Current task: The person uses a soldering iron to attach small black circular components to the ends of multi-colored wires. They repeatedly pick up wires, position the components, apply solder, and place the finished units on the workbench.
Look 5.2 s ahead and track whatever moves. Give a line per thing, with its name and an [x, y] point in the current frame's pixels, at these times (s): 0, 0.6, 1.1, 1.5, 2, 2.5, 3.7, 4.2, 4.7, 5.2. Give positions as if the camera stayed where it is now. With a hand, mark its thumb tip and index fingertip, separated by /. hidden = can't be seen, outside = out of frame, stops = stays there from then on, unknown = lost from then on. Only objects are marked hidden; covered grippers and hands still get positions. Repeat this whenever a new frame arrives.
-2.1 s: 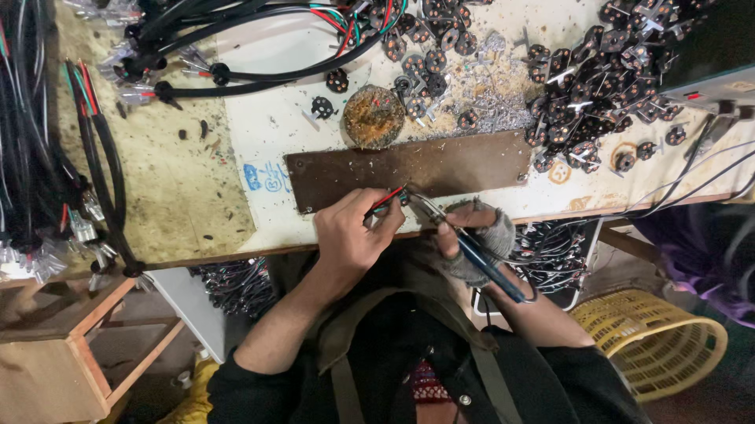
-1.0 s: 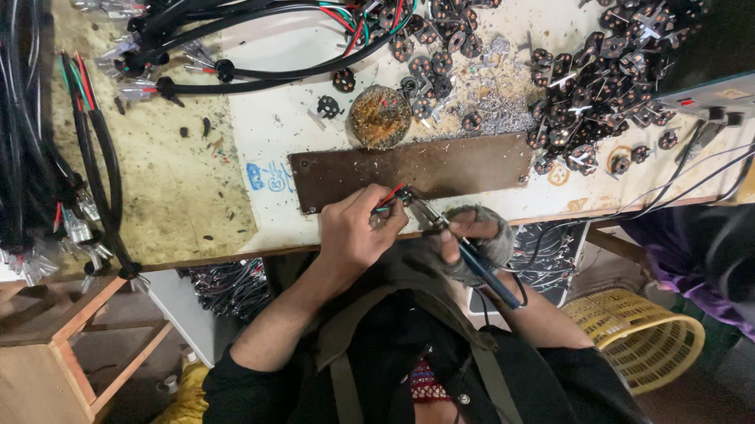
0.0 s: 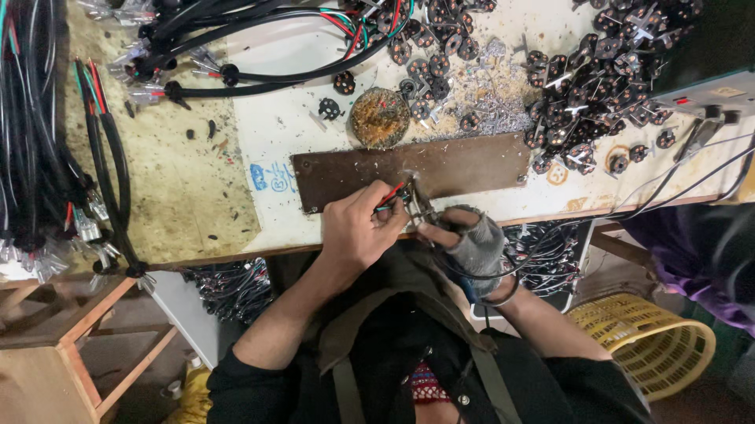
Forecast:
blue-handled soldering iron: [448, 245] [455, 249] [458, 206] [459, 209] [461, 209] [456, 219] [447, 231] [449, 225] [448, 257] [448, 259]
black cable with colored wires: [379, 206] [378, 208] [379, 211] [380, 210] [343, 200] [335, 181] [368, 223] [383, 213] stops
small black circular component: [405, 196] [405, 196] [404, 199] [409, 201] [373, 183] [368, 181] [405, 206] [402, 204] [399, 198] [400, 197]
left hand: [401, 202]/[390, 203] [400, 202]/[391, 202] [402, 206]/[396, 196] [397, 201]/[393, 197] [371, 177]/[369, 179] [363, 166]/[352, 177] [402, 220]/[393, 221] [401, 207]/[389, 209] stops
right hand: [428, 237]/[429, 228] [425, 228]/[428, 217] [413, 194]/[450, 178] [418, 196]/[456, 182] [417, 200]/[459, 185] [412, 206]/[454, 191] [415, 219]/[435, 204] [427, 218]/[456, 191] [437, 233]/[444, 238] [432, 236]/[440, 231]

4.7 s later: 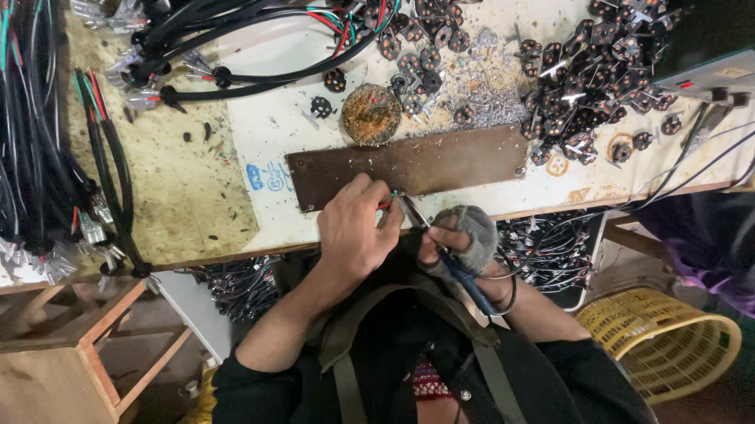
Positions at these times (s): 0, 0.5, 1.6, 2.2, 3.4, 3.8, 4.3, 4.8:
blue-handled soldering iron: [448, 256] [448, 257] [453, 259] [466, 246] [511, 179] [476, 204] [470, 214] [490, 178]
black cable with colored wires: [381, 207] [383, 208] [385, 211] [385, 209] [387, 210] [387, 212] [386, 207] [344, 215]
small black circular component: [396, 198] [398, 196] [400, 200] [399, 198] [402, 197] [402, 199] [399, 194] [359, 203]
left hand: [400, 205]/[385, 208] [401, 206]/[386, 209] [401, 204]/[386, 210] [400, 203]/[383, 210] [402, 201]/[387, 209] [401, 202]/[386, 210] [401, 200]/[385, 206] [358, 203]/[344, 213]
right hand: [437, 232]/[444, 236] [432, 235]/[439, 230] [443, 241]/[448, 231] [444, 228]/[451, 223] [471, 175]/[506, 142] [470, 187]/[461, 163] [468, 193]/[458, 172] [433, 152]/[473, 137]

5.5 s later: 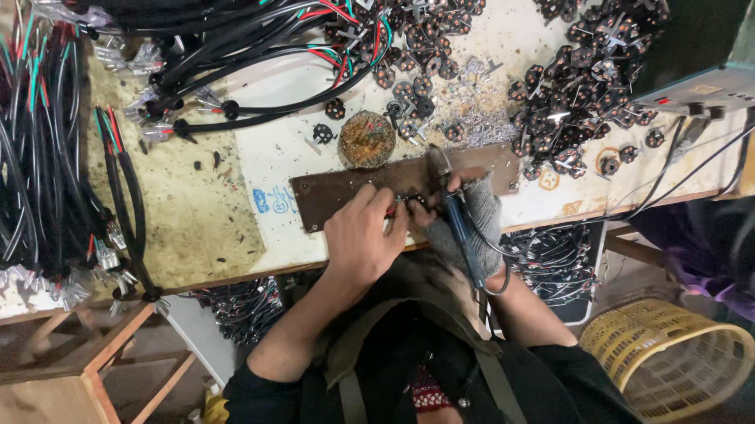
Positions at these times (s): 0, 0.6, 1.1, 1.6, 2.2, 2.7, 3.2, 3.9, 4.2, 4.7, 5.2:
blue-handled soldering iron: [458, 219] [460, 216] [452, 220] [465, 215] [466, 209] [474, 208] [475, 215] [466, 228] [454, 231] [472, 246] [460, 265]
black cable with colored wires: [389, 212] [316, 230] hidden hidden hidden hidden hidden hidden hidden hidden hidden
black cable with colored wires: [136, 196] [136, 196] [116, 188] [178, 192] [386, 255] [384, 250] [383, 233] [368, 229] [327, 193] [375, 225] [383, 222]
left hand: [404, 207]/[389, 210] [331, 223]/[318, 214] [128, 201]/[112, 217] [171, 172]/[142, 176] [397, 249]/[391, 242] [407, 246]/[397, 247] [405, 220]/[406, 218] [390, 202]/[382, 198] [355, 172]/[344, 170] [406, 213]/[400, 211] [407, 216]/[399, 213]
right hand: [414, 205]/[447, 187] [416, 201]/[451, 187] [411, 213]/[446, 189] [439, 206]/[449, 189] [428, 202]/[458, 188] [428, 205]/[469, 186] [426, 212]/[470, 191] [420, 217]/[460, 198] [417, 220]/[449, 201] [452, 228]/[467, 216] [451, 237]/[460, 242]

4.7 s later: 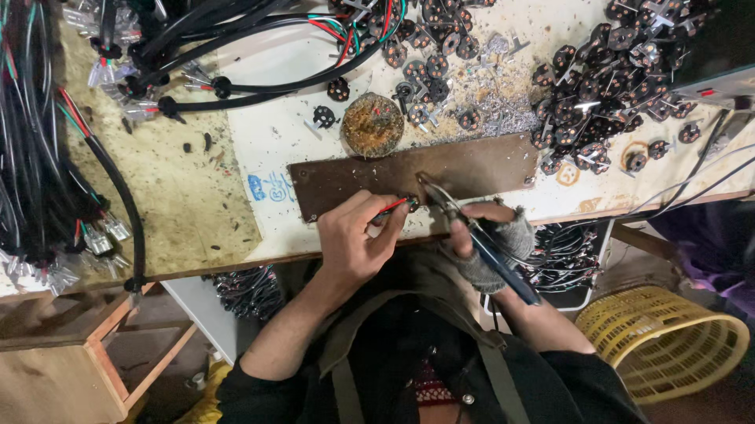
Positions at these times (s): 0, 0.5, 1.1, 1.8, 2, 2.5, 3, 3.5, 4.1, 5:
blue-handled soldering iron: [477, 240] [463, 257] [458, 259] [472, 255] [459, 260] [453, 254] [457, 256] [457, 232] [464, 216] [448, 235]
left hand: [407, 206]/[400, 202] [408, 207]/[399, 203] [408, 208]/[399, 205] [408, 207]/[397, 204] [409, 207]/[398, 204] [411, 208]/[397, 208] [410, 208]/[395, 209] [392, 211]/[390, 203] [401, 211]/[399, 200] [391, 205]/[385, 214]
right hand: [455, 220]/[472, 208] [455, 228]/[464, 233] [443, 238]/[454, 238] [454, 234]/[457, 232] [449, 237]/[455, 238] [436, 243]/[436, 232] [438, 246]/[430, 235] [413, 215]/[447, 198] [418, 199]/[459, 186] [406, 225]/[444, 207]

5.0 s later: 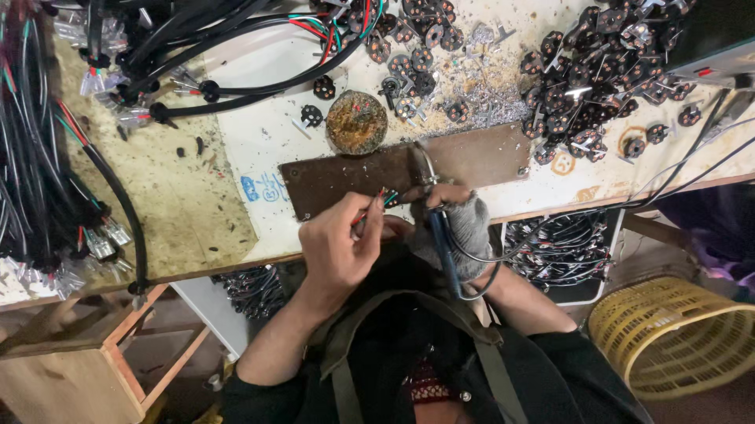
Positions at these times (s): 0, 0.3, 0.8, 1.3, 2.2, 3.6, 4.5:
blue-handled soldering iron: [439, 230] [433, 225] [442, 221] [442, 220] [444, 258] stops
black cable with colored wires: [361, 219] [369, 231] [355, 221] [373, 204] stops
left hand: [379, 202]/[374, 211] [387, 210]/[388, 205] [390, 214]/[387, 214] [389, 199]/[375, 198] stops
right hand: [398, 221]/[433, 201] [401, 217]/[428, 198] [404, 213]/[433, 194] [422, 211]/[448, 198] [445, 220]/[444, 236] [428, 222]/[437, 218] [420, 236]/[438, 226]

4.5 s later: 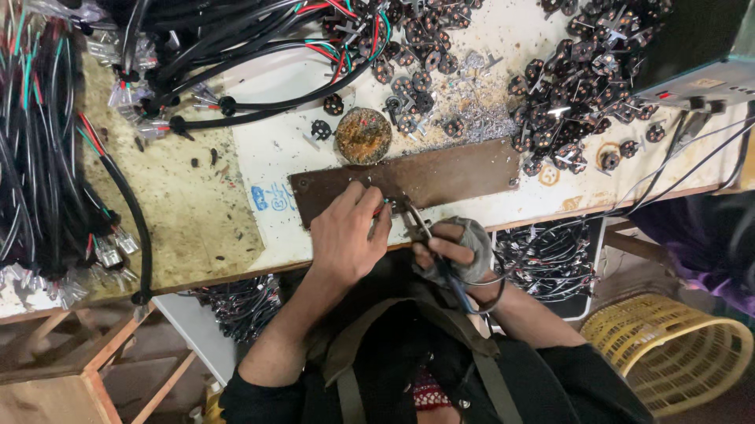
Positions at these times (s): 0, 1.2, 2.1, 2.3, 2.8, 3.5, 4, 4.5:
blue-handled soldering iron: [444, 261] [477, 204] [452, 217] [461, 217] [448, 220] [475, 211] [459, 210] [458, 200]
black cable with colored wires: [377, 216] [379, 216] [376, 213] [344, 240] hidden hidden hidden hidden
black cable with colored wires: [130, 198] [130, 198] [130, 198] [130, 198] [112, 206] [392, 235] [365, 228] [381, 229]
small black circular component: [390, 204] [393, 201] [401, 200] [406, 204] hidden hidden hidden hidden
small black circular component: hidden hidden [416, 197] [420, 198] [397, 197] [400, 202] stops
left hand: [389, 209]/[377, 207] [391, 205]/[380, 206] [395, 208]/[375, 203] [368, 233]/[353, 215] [135, 175]/[81, 187] [411, 240]/[403, 224] [389, 210]/[388, 203] [392, 219]/[387, 207]
right hand: [421, 244]/[438, 234] [462, 181]/[457, 160] [410, 199]/[445, 183] [416, 198]/[451, 185] [404, 198]/[438, 185] [435, 197]/[468, 185] [414, 199]/[455, 179] [417, 214]/[446, 174]

